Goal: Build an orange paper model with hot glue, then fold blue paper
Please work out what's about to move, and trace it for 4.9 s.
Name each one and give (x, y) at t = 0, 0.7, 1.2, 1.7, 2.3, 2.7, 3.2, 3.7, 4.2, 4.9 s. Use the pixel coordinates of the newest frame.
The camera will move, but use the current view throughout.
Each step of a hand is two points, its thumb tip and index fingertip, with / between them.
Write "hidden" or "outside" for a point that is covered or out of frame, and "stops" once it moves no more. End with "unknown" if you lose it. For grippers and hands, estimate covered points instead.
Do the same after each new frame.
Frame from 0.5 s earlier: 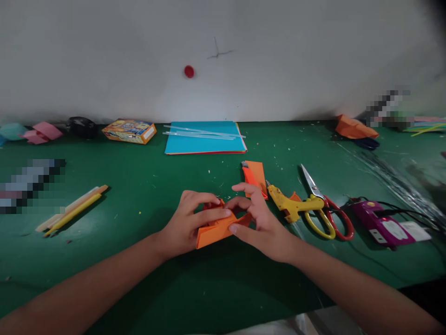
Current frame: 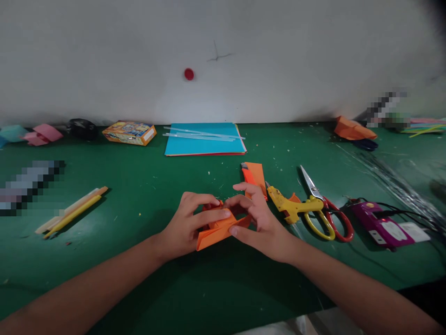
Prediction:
orange paper model: (220, 227) (220, 228) (221, 226) (220, 229) (221, 227) (221, 226) (220, 213) (223, 211) (217, 206) (227, 206)
left hand: (221, 228)/(226, 215) (222, 227)/(227, 218) (220, 227)/(228, 223) (222, 228)/(227, 217) (223, 229)/(228, 213) (223, 229)/(228, 213) (220, 227)/(218, 190) (220, 228)/(210, 189) (215, 222)/(201, 183) (221, 241)/(210, 193)
right hand: (231, 230)/(234, 190) (232, 229)/(233, 194) (231, 230)/(232, 203) (228, 230)/(229, 197) (223, 238)/(225, 196) (224, 236)/(225, 195) (231, 223)/(227, 200) (234, 220)/(229, 198) (229, 223)/(228, 203) (225, 223)/(232, 188)

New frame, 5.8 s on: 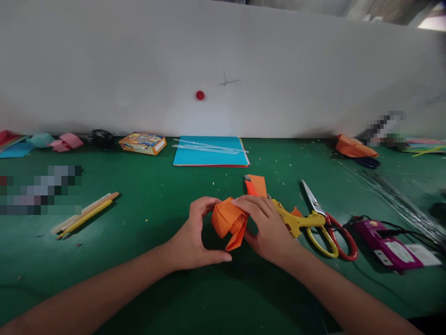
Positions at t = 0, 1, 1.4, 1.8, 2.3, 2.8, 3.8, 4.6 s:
orange paper model: (229, 221) (228, 235) (228, 235) (228, 237) (226, 236) (227, 238) (233, 241) (233, 241)
yellow pen: (86, 218) (86, 218) (86, 218) (86, 218) (91, 216) (98, 220) (254, 223) (277, 215)
left hand: (229, 261)/(216, 200) (204, 214)/(208, 190) (167, 192)/(171, 192) unknown
right hand: (246, 225)/(232, 204) (241, 260)/(228, 207) (237, 252)/(232, 200) (235, 249)/(227, 205) (236, 248)/(224, 210) (236, 252)/(224, 210) (246, 240)/(243, 220) (261, 212)/(251, 201)

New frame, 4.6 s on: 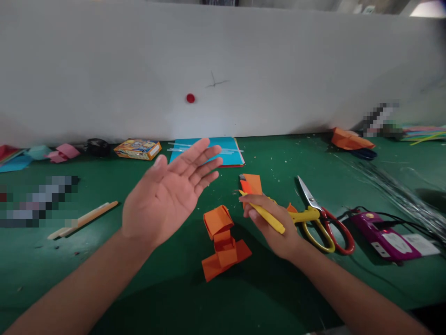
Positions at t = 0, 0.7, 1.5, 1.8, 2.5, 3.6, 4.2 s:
yellow pen: (265, 214) (265, 227) (277, 225) (275, 227) (298, 218) (278, 203) (261, 205)
left hand: (170, 150)/(212, 144) (209, 204)/(214, 192) (197, 192)/(197, 196) (201, 203)/(206, 187) (183, 183)/(185, 182) (153, 176)/(170, 171) (162, 196)/(161, 194)
right hand: (251, 211)/(241, 202) (248, 222)/(238, 220) (258, 221)/(248, 217) (254, 224)/(244, 221) (277, 213)/(270, 209) (260, 201)/(253, 197) (246, 211)/(239, 202)

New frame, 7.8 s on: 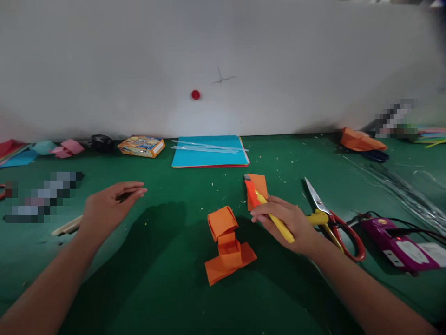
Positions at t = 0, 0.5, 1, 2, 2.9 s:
orange paper model: (228, 245) (228, 245) (228, 245) (233, 250) (232, 255)
yellow pen: (277, 220) (272, 217) (275, 213) (269, 252) (271, 255)
left hand: (143, 191)/(142, 186) (145, 187)/(144, 180) (217, 239)/(214, 203) (226, 252)/(237, 227) (232, 254)/(237, 230)
right hand: (261, 218)/(253, 218) (257, 217)/(249, 216) (263, 210)/(249, 201) (245, 244)/(247, 250) (246, 247)/(247, 253)

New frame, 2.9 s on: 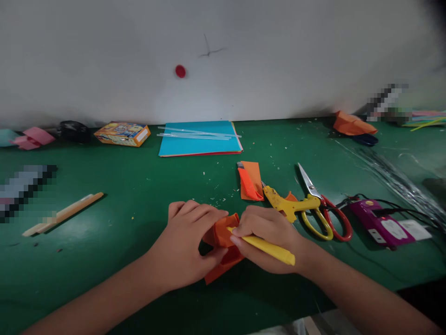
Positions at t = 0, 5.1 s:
yellow pen: (263, 246) (112, 154)
light orange pen: (75, 211) (114, 162)
left hand: (224, 245)/(229, 221) (107, 174)/(103, 174)
right hand: (237, 239)/(239, 245) (344, 174)/(349, 172)

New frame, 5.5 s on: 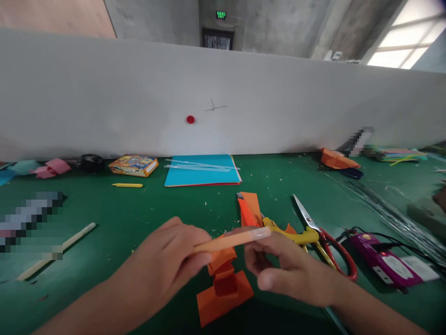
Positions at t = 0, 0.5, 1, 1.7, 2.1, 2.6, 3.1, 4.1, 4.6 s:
light orange pen: (230, 241) (224, 242) (258, 280) (289, 238) (244, 245) (245, 247) (260, 233) (252, 293) (252, 295)
translucent pen cap: (260, 234) (253, 233) (225, 248) (189, 266) (213, 309) (212, 313) (207, 309) (195, 310) (198, 317)
left hand: (207, 252)/(206, 255) (208, 254)/(205, 251) (251, 270)/(261, 267) (190, 269)/(183, 288) (212, 303)/(219, 301) (213, 307)/(219, 301) (207, 307)/(217, 298) outside/(187, 321) outside/(188, 324)
right hand: (254, 284)/(227, 246) (258, 221)/(245, 227) (241, 273)/(239, 267) (260, 230)/(269, 240) (221, 248)/(229, 253) (222, 249)/(231, 256) (234, 234)/(239, 239) (242, 317)/(239, 302) (243, 322)/(237, 306)

